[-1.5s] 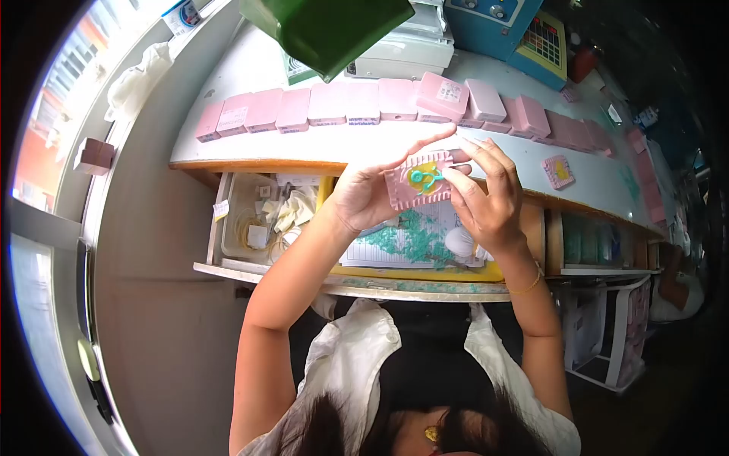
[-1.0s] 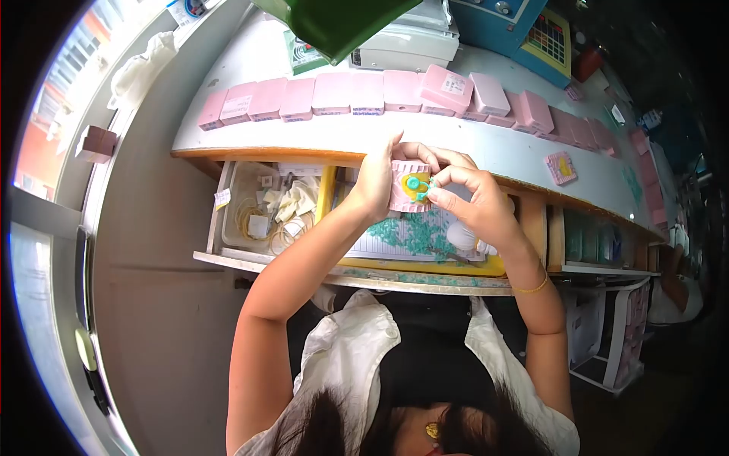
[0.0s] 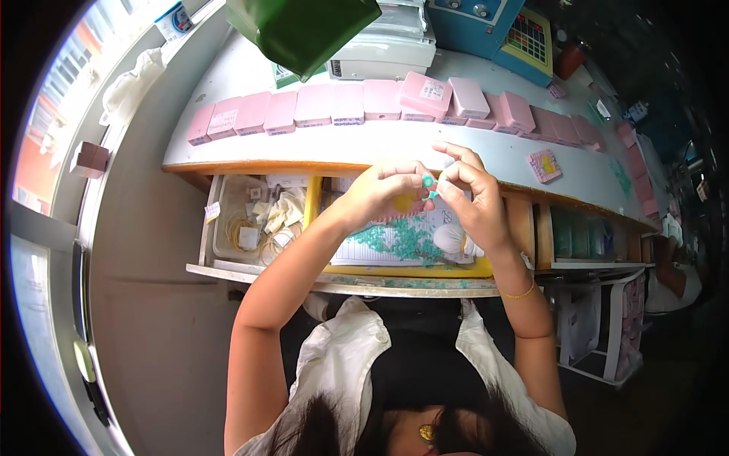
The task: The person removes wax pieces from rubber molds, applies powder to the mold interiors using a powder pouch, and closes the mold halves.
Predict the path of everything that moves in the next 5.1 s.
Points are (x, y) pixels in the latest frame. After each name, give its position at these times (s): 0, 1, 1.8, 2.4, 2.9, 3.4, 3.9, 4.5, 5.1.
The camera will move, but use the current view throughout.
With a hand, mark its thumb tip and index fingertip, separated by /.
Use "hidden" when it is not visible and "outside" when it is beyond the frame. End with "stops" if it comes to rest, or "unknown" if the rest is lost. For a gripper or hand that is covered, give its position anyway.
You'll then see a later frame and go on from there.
pink rubber mold lower half: (403, 205) (421, 154) (453, 217) (420, 216) (467, 179) (465, 146) stops
pink rubber mold upper half: (544, 166) (544, 166) (544, 166) (544, 166) (544, 166) (548, 160) (465, 176) (420, 171) (410, 168)
green wax piece: (429, 186) (499, 204) hidden hidden hidden hidden hidden hidden hidden
white cloth powder pouch: (458, 241) (458, 241) (465, 244) (461, 231) (486, 221) (558, 255) (485, 201) (474, 230) (477, 237)
left hand: (418, 169)/(431, 182) (415, 167)/(432, 128) (452, 195)/(471, 190) (416, 185)/(439, 199) (478, 176)/(481, 165) (548, 186)/(554, 173) (463, 154)/(491, 165) (391, 120)/(437, 126) (384, 124)/(412, 148)
right hand: (444, 184)/(446, 194) (509, 214)/(520, 208) (494, 256)/(501, 238) (490, 247)/(493, 220) (499, 249)/(509, 227) (534, 269)/(557, 242) (498, 239)/(508, 215) (488, 250)/(496, 232) (424, 200)/(437, 191)

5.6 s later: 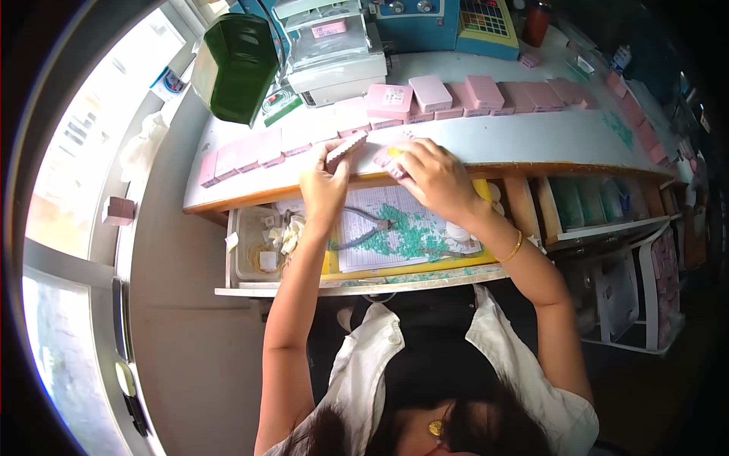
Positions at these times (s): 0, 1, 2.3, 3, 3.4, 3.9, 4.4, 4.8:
pink rubber mold lower half: (394, 157) (453, 141) (429, 156) (394, 114) (326, 46) (331, 29) hidden hidden
pink rubber mold upper half: (346, 148) (446, 131) (430, 144) (392, 103) (324, 39) (327, 25) hidden hidden
clear plastic plate: (333, 47) (333, 47) (369, 213) (392, 159) (324, 79) (328, 48) stops
pink rubber mold lower half: hidden hidden (576, 97) (576, 97) (576, 97) (576, 97) (576, 97) (587, 119)
pink rubber mold upper half: hidden hidden (575, 92) (575, 92) (575, 92) (575, 92) (575, 92) (588, 114)
left hand: (348, 162)/(343, 143) (450, 146)/(446, 116) (343, 244)/(367, 243) (358, 194)/(391, 191) (288, 108)/(308, 106) (309, 54)/(317, 60) (347, 100)/(324, 59) (355, 101)/(324, 59)
right hand: (400, 178)/(402, 152) (460, 146)/(465, 118) (432, 178)/(446, 140) (453, 147)/(456, 110) (441, 155)/(442, 125) (442, 155)/(443, 131) (537, 80)/(539, 73) (589, 125)/(600, 119)

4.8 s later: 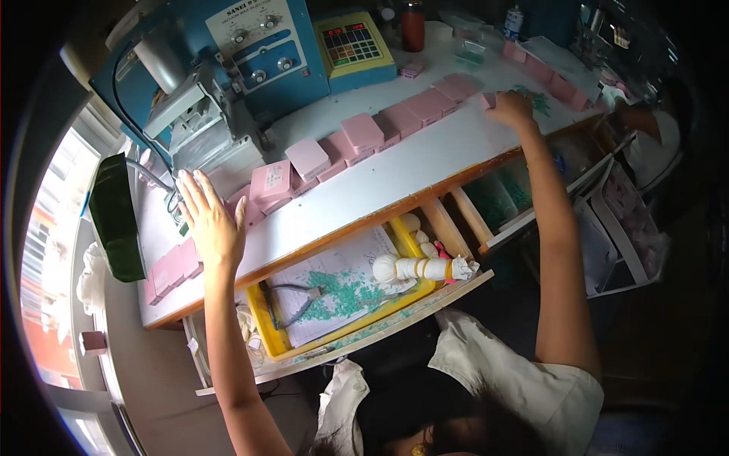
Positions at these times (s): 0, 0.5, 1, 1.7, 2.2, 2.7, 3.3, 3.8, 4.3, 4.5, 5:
pink rubber mold lower half: (487, 105) (334, 223) (322, 223) (320, 231) (271, 252) (281, 285) (281, 289) (273, 295) (263, 291) (264, 286) (306, 278)
pink rubber mold upper half: (487, 99) (337, 208) (328, 207) (381, 176) stops
green wax piece: hidden hidden hidden (320, 232) (280, 251) (284, 286) (288, 290) (282, 294) (305, 266) (305, 265) hidden
left hand: (240, 197)/(198, 169) (243, 216)/(222, 195) (308, 270)/(318, 244) (306, 240)/(334, 255) (300, 264)/(301, 239) (256, 250)/(295, 254) (257, 254)/(286, 265) (267, 257)/(293, 265) (298, 281)/(303, 272) (296, 273)/(304, 274) (311, 281)/(307, 253)
right hand: (490, 111)/(501, 98) (341, 222)/(337, 199) (330, 231)/(332, 219) (335, 243)/(317, 197) (308, 253)/(296, 241) (301, 286)/(305, 278) (298, 290)/(301, 289) (293, 294)/(292, 287) (328, 264)/(311, 263) (329, 266)/(313, 262) (536, 109)/(534, 105)

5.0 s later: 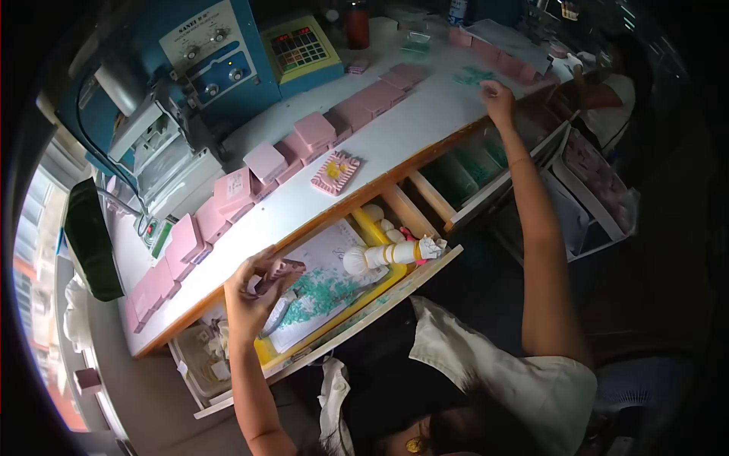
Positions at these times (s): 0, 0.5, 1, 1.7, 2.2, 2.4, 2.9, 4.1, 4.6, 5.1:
white cloth powder pouch: (387, 255) (361, 259) (350, 255) (377, 231) (528, 157) (404, 211) (349, 243) (372, 256) stops
pink rubber mold lower half: (277, 277) (281, 248) (296, 285) (272, 238) (270, 238) (270, 238) (270, 238) (248, 246) (289, 207) (309, 189)
pink rubber mold upper half: (336, 172) (336, 172) (336, 172) (336, 172) (362, 200) (328, 237) (244, 246) (245, 231) (290, 196) (307, 181)
row of pink rubber molds: (213, 219) (213, 219) (213, 219) (213, 219) (213, 219) (213, 219) (213, 219) (213, 219) (213, 219) (234, 202)
left hand: (283, 281)/(275, 253) (291, 256)/(277, 213) (292, 256)/(316, 258) (280, 196)/(273, 184) (359, 195)/(361, 187) (301, 214)/(327, 212) (213, 232)/(237, 213) (255, 244)/(235, 225) (140, 274)/(131, 274) (151, 296)/(142, 291)
right hand: (483, 86)/(481, 83) (375, 258)/(370, 247) (357, 273)/(323, 255) (377, 261)/(365, 207) (484, 202)/(494, 142) (380, 253)/(383, 230) (358, 265)/(356, 241) (265, 287)/(267, 268) (310, 207)/(305, 188) (319, 197)/(323, 178)

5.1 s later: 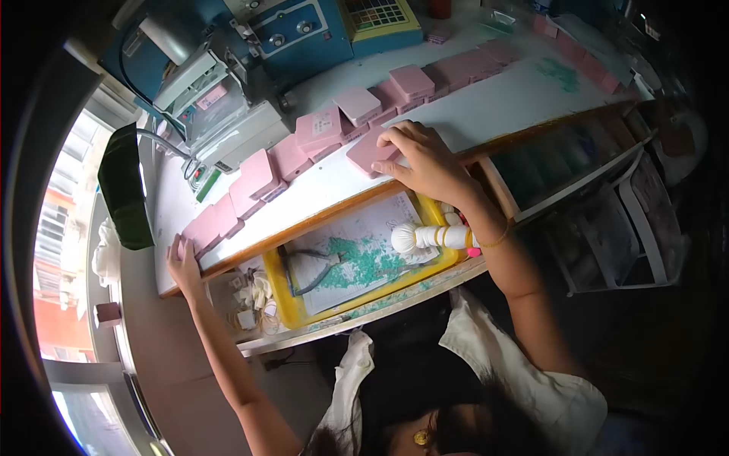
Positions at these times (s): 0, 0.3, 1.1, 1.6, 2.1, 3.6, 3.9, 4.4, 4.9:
pink rubber mold lower half: (213, 99) (213, 99) (205, 227) (203, 234) (203, 234) hidden hidden hidden hidden
pink rubber mold upper half: (211, 95) (211, 95) (201, 218) (198, 226) (198, 226) hidden hidden hidden hidden
clear plastic plate: (221, 111) (221, 111) (225, 258) (325, 234) (248, 195) (217, 114) stops
pink rubber mold lower half: (374, 157) (353, 179) (351, 183) (319, 235) (220, 171) hidden hidden hidden hidden
pink rubber mold upper half: (372, 147) (357, 164) (355, 168) (330, 215) (228, 150) hidden hidden hidden hidden
pink rubber mold lower half: hidden hidden hidden hidden hidden (507, 52) (507, 52) (507, 52) (477, 62)
pink rubber mold upper half: hidden hidden hidden hidden hidden (505, 46) (505, 46) (505, 46) (475, 54)
row of pink rubber molds: (290, 156) (287, 160) (287, 160) (287, 160) (287, 160) (306, 147) stops
left hand: (189, 239)/(180, 233) (207, 161)/(219, 154) (206, 293)/(227, 305) (332, 285)/(340, 259) (227, 249)/(262, 234) (178, 242)/(170, 237) (237, 208)/(214, 196) (241, 204)/(225, 188) (241, 204)/(225, 189)
right hand: (383, 166)/(391, 147) (362, 190)/(366, 161) (367, 190)/(370, 161) (351, 233)/(338, 218) (364, 176)/(359, 146) (369, 181)/(361, 163) (373, 174)/(369, 156) (522, 59)/(519, 46) (484, 37)/(486, 48)

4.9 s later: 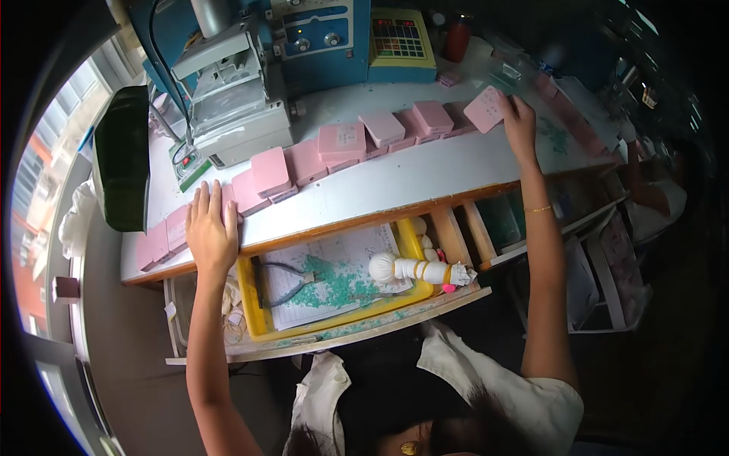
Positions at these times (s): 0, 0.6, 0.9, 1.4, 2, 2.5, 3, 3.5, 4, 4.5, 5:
white cloth powder pouch: (417, 270) (417, 270) (417, 270) (417, 270) (417, 270) (417, 270) (417, 270) (417, 270) (417, 270) (389, 270) (392, 258)
pink rubber mold lower half: (486, 114) (369, 205) (367, 204) (367, 204) (305, 244) (310, 257) (312, 259) (298, 227) (282, 220) (339, 266) (347, 268)
pink rubber mold upper half: (485, 106) (371, 188) (370, 187) (404, 161) (413, 161) stops
green wax piece: hidden hidden hidden (367, 202) (309, 243) (312, 256) (319, 264) (407, 217) hidden hidden hidden
left hand: (231, 203)/(216, 183) (290, 232)/(298, 206) (347, 249)/(369, 217) (360, 243)/(364, 240) (271, 251)/(323, 213) (283, 217)/(331, 238) (290, 219)/(325, 233) (312, 236)/(309, 201) (260, 221)/(280, 190) (329, 232)/(360, 239) (334, 242)/(356, 250)
right hand: (499, 94)/(497, 103) (375, 219)/(378, 203) (376, 202)/(380, 196) (399, 179)/(405, 139) (348, 239)/(332, 233) (331, 266)/(333, 262) (330, 272)/(334, 273) (425, 226)/(422, 232) (578, 150)/(574, 151) (413, 273)/(410, 260) (414, 272)/(406, 252)

